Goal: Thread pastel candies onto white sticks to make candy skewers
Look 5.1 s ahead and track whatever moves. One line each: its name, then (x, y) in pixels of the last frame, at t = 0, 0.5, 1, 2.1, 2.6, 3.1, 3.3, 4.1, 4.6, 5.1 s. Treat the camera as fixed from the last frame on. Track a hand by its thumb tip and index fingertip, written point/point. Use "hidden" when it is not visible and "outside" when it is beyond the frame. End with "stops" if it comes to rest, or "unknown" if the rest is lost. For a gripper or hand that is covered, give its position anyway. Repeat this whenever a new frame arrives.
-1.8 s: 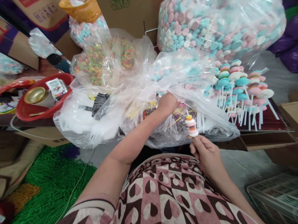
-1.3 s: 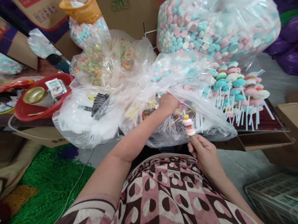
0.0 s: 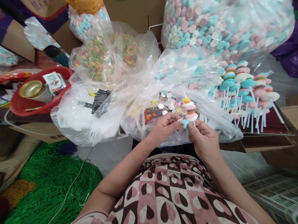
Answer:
skewer of stacked pastel candies: (190, 111) (196, 118) (187, 130) (184, 125) (239, 85) (229, 71) stops
blue round candy: (185, 123) (174, 116) (176, 114) (174, 113) (236, 65) hidden hidden hidden hidden hidden
white stick: hidden hidden hidden hidden hidden hidden hidden (206, 120) (183, 132) (189, 120)
left hand: (185, 121)/(181, 121) (177, 114)/(177, 116) (178, 114)/(178, 110) (173, 117)/(175, 109) (174, 119)/(174, 103) (172, 120)/(177, 114) (175, 121)/(181, 116) (174, 121)/(180, 118) (183, 119)/(182, 107) (170, 106)/(172, 106)
right hand: (188, 124)/(186, 122) (199, 132)/(194, 134) (193, 143)/(187, 142) (192, 133)/(185, 137) (241, 100)/(228, 104) (251, 82)/(240, 85) (205, 123)/(203, 120) (207, 124)/(207, 115) (189, 146)/(185, 135) (190, 131)/(187, 129)

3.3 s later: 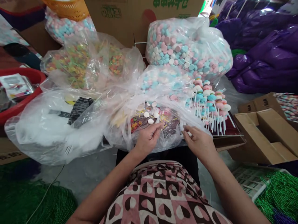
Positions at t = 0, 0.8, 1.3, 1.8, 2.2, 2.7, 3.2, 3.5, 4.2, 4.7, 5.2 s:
white stick: hidden (186, 127) (167, 139) (172, 128) (174, 130) (172, 132) (170, 120) (182, 120) (185, 125) (183, 123) (179, 123)
white round candy: hidden hidden hidden hidden (148, 115) (147, 114) (157, 119) (165, 127) (168, 130) (168, 130) (165, 129)
left hand: (160, 129)/(165, 125) (159, 129)/(164, 126) (166, 127)/(166, 116) (155, 115)/(157, 115) (151, 109)/(151, 110) (147, 114)/(148, 112) (157, 117)/(154, 117) (164, 126)/(162, 125) (166, 125)/(166, 126) (166, 125)/(170, 129) (168, 129)/(168, 126)
right hand: (185, 130)/(183, 128) (187, 131)/(186, 123) (173, 152)/(169, 142) (173, 138)/(171, 137) (175, 140)/(172, 139) (173, 142)/(170, 141) (172, 130)/(168, 128) (168, 128)/(167, 129) (171, 130)/(170, 131) (169, 129)/(171, 130) (169, 130)/(169, 129)

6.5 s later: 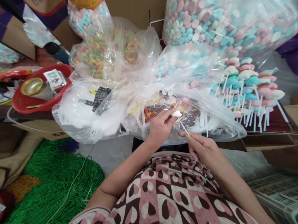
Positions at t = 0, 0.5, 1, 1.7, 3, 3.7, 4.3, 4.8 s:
white stick: (183, 127) (179, 129) (181, 122) (201, 120) (193, 122) (183, 121) (176, 127) (180, 120)
white round candy: (176, 114) (170, 114) (186, 131) (203, 129) (195, 129) (187, 129) (180, 133) (183, 126)
left hand: (178, 117)/(179, 110) (172, 117)/(172, 112) (184, 133)/(190, 128) (179, 109)/(179, 108) (167, 102)/(168, 101) (160, 107)/(160, 105) (171, 115)/(171, 114) (174, 112)/(176, 113)
right hand: (185, 135)/(177, 137) (181, 137)/(176, 139) (185, 133)/(186, 145) (202, 132)/(196, 137) (194, 132)/(190, 139) (186, 133)/(183, 138) (180, 137)/(176, 143) (183, 130)/(178, 135)

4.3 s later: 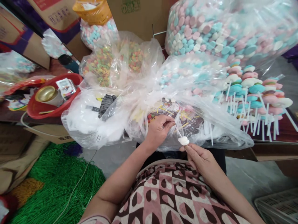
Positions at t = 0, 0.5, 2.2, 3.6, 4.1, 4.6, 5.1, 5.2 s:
white stick: (180, 134) (183, 127) (185, 110) hidden hidden hidden hidden hidden
white round candy: (183, 141) (187, 134) (188, 112) hidden hidden hidden hidden hidden
clear plastic bag of pastel candies: (188, 103) (188, 103) (187, 103) (184, 105) (181, 107) (181, 107) (182, 108) (183, 109)
left hand: (174, 122)/(174, 121) (178, 119)/(180, 120) (166, 104)/(170, 103) (159, 103)/(160, 97) (169, 111)/(170, 110) (146, 109)/(148, 99) (149, 130)/(145, 125) (145, 129)/(143, 124)
right hand: (184, 144)/(180, 151) (187, 138)/(181, 142) (193, 118)/(189, 118) (173, 125)/(171, 124) (177, 117)/(172, 107) (167, 110)/(160, 106) (151, 119)/(153, 119) (150, 120)/(153, 120)

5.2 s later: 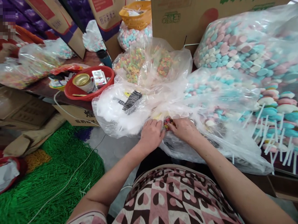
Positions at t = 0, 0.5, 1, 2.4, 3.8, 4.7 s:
clear plastic bag of pastel candies: (209, 118) (209, 117) (208, 118) (207, 114) (212, 114) (212, 112)
handful of colorful gummies: (167, 123) (165, 123) (165, 123) (188, 115) (194, 120) (203, 128)
left hand: (163, 129)/(161, 124) (157, 126)/(162, 120) (157, 128)/(162, 123) (173, 124)/(171, 124) (188, 114)/(191, 110) (182, 126)/(182, 126)
right hand: (169, 122)/(171, 123) (162, 126)/(166, 117) (162, 124)/(166, 118) (186, 106)/(191, 109) (197, 111)/(197, 109) (207, 121)/(208, 119)

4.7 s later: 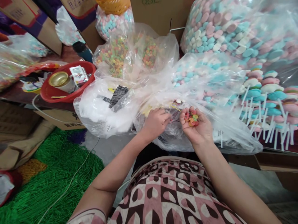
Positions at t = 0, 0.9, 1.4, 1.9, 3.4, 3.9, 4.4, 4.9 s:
clear plastic bag of pastel candies: (199, 101) (198, 101) (199, 101) (200, 102) (175, 95) (196, 100) (198, 107) (196, 108)
handful of colorful gummies: (191, 118) (187, 121) (183, 122) (181, 121) hidden (173, 118) (176, 122) (181, 126)
left hand: (171, 118)/(172, 118) (165, 121)/(166, 121) (180, 113)/(181, 113) (152, 119)/(153, 119) (167, 112)/(169, 99) (161, 95)/(157, 87) (160, 100)/(158, 93) (161, 102)/(160, 101)
right hand: (195, 110)/(196, 108) (188, 112)/(188, 110) (182, 112)/(182, 109) (183, 113)/(183, 111) unknown

